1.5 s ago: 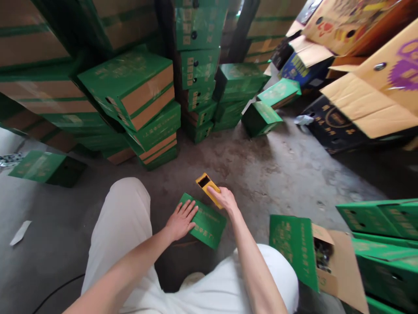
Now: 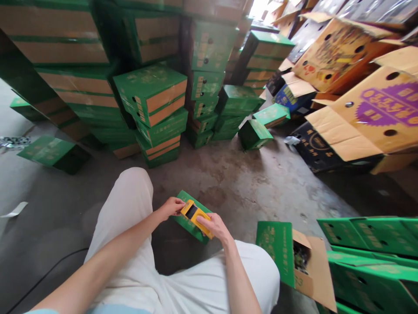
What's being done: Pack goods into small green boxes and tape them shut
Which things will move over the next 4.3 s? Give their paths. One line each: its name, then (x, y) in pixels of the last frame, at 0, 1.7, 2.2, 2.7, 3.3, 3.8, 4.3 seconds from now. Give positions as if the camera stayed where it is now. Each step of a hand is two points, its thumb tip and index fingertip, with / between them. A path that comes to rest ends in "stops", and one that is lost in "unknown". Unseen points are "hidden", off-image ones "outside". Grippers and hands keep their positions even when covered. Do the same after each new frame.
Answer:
yellow tape dispenser: (197, 217) (199, 219) (200, 219) (218, 234) (228, 243) (237, 253) (230, 237)
left hand: (190, 206)/(186, 208) (185, 192)/(184, 201) (182, 231)/(189, 201) (186, 239)/(199, 211) (195, 246)/(212, 224) (195, 246)/(213, 226) (186, 236)/(206, 214)
right hand: (197, 218)/(200, 225) (198, 215)/(205, 224) (201, 216)/(207, 226) (215, 229)/(223, 240) (226, 240)/(234, 250) (234, 249)/(242, 258) (229, 231)/(236, 237)

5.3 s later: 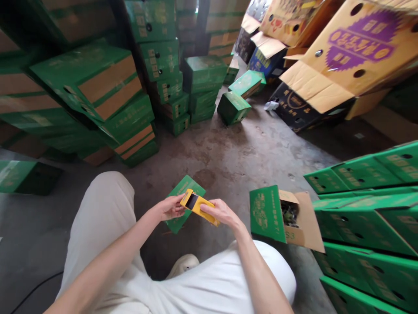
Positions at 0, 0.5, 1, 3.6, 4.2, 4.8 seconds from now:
yellow tape dispenser: (199, 207) hidden hidden (201, 216) (187, 200) (190, 202)
small green cardboard box: (183, 203) (183, 203) (183, 203) (168, 189) (167, 186) (173, 203)
left hand: (186, 193)/(187, 199) (169, 183)/(168, 186) (168, 183)/(168, 186) (166, 174)/(163, 173) (166, 173)/(161, 172) (166, 183)/(168, 187)

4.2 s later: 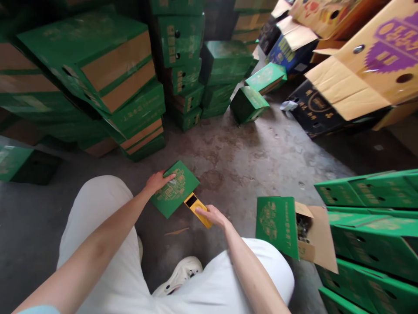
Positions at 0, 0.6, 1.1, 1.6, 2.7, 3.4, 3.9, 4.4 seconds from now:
yellow tape dispenser: (198, 209) (205, 217) (184, 206) (198, 221) (187, 210) (195, 201) (206, 206) (206, 206)
small green cardboard box: (174, 189) (180, 208) (172, 203) (170, 202) (159, 188) (161, 189) (161, 188) (167, 193)
left hand: (174, 175)/(168, 172) (173, 185)/(174, 189) (171, 182)/(170, 184) (168, 179)/(165, 190) (161, 168)/(156, 167) (173, 183)/(162, 167) (161, 173)/(151, 162) (169, 184)/(161, 163)
right hand: (195, 208)/(200, 216) (204, 218)/(210, 228) (185, 207)/(193, 215) (199, 221)/(205, 231) (187, 210)/(192, 219) (194, 199)/(198, 203) (176, 187)/(182, 187) (179, 190)/(168, 193)

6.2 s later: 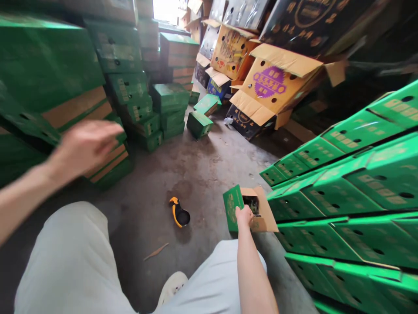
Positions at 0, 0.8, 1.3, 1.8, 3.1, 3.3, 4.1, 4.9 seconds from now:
small green cardboard box: (247, 209) (164, 182) (141, 207) (144, 212) (145, 210) (143, 208) (140, 213) (143, 211)
right hand: (238, 209)/(242, 207) (175, 196)/(180, 204) (147, 221)/(151, 226) (164, 212)/(165, 210) (146, 208)/(155, 203) (144, 206)/(150, 197) (144, 209)/(140, 200) (146, 215)/(141, 206)

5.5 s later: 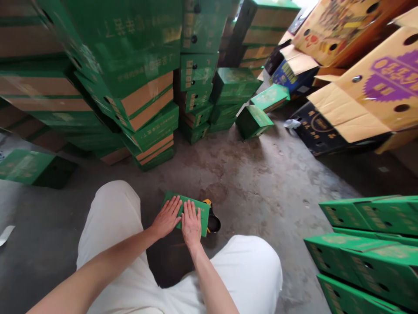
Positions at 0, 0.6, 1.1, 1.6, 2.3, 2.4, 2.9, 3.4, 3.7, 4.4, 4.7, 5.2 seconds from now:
yellow tape dispenser: (213, 220) (213, 220) (213, 220) (210, 213) (194, 210) (191, 209) (190, 211) (187, 211) (184, 210) (182, 210) stops
left hand: (179, 216)/(183, 202) (181, 210)/(188, 198) (183, 209)/(188, 198) (182, 209)/(187, 198) (180, 209)/(185, 200) (181, 210)/(185, 203) (168, 200)/(173, 198) (173, 200)/(172, 202) (164, 199)/(165, 200) (148, 198)/(150, 198) (159, 201)/(160, 202) (167, 194)/(169, 196)
right hand: (185, 214)/(184, 202) (185, 213)/(185, 201) (185, 213)/(185, 202) (212, 220)/(213, 219) unknown

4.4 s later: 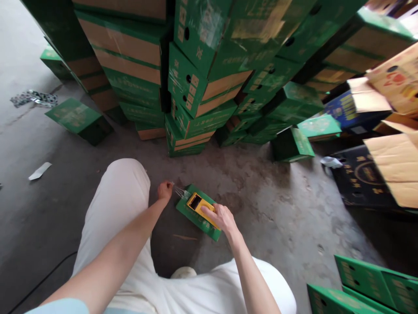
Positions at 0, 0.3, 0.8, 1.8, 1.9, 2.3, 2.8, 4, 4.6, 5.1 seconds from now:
yellow tape dispenser: (202, 209) (201, 208) (203, 212) (233, 238) (238, 243) (246, 248) (253, 256) (246, 252) (228, 245) (234, 252)
small green cardboard box: (199, 214) (199, 214) (200, 216) (205, 217) (206, 218) (205, 218) (204, 221) (207, 224) (205, 220) (205, 220)
left hand: (171, 185)/(173, 186) (180, 192)/(179, 193) (192, 189)/(191, 191) (213, 242)/(218, 217) (212, 241)/(218, 217) (216, 247)/(228, 228) (216, 246)/(229, 229) (215, 222)/(207, 202) (215, 222)/(209, 220) (196, 195)/(193, 195)
right hand: (203, 208)/(211, 217) (202, 207)/(210, 216) (203, 209)/(211, 218) (234, 236)/(238, 243) (239, 241)/(243, 249) (243, 244)/(247, 251) (249, 252)/(254, 256) (250, 249)/(246, 257) (232, 246)/(231, 253) (235, 252)/(240, 262)

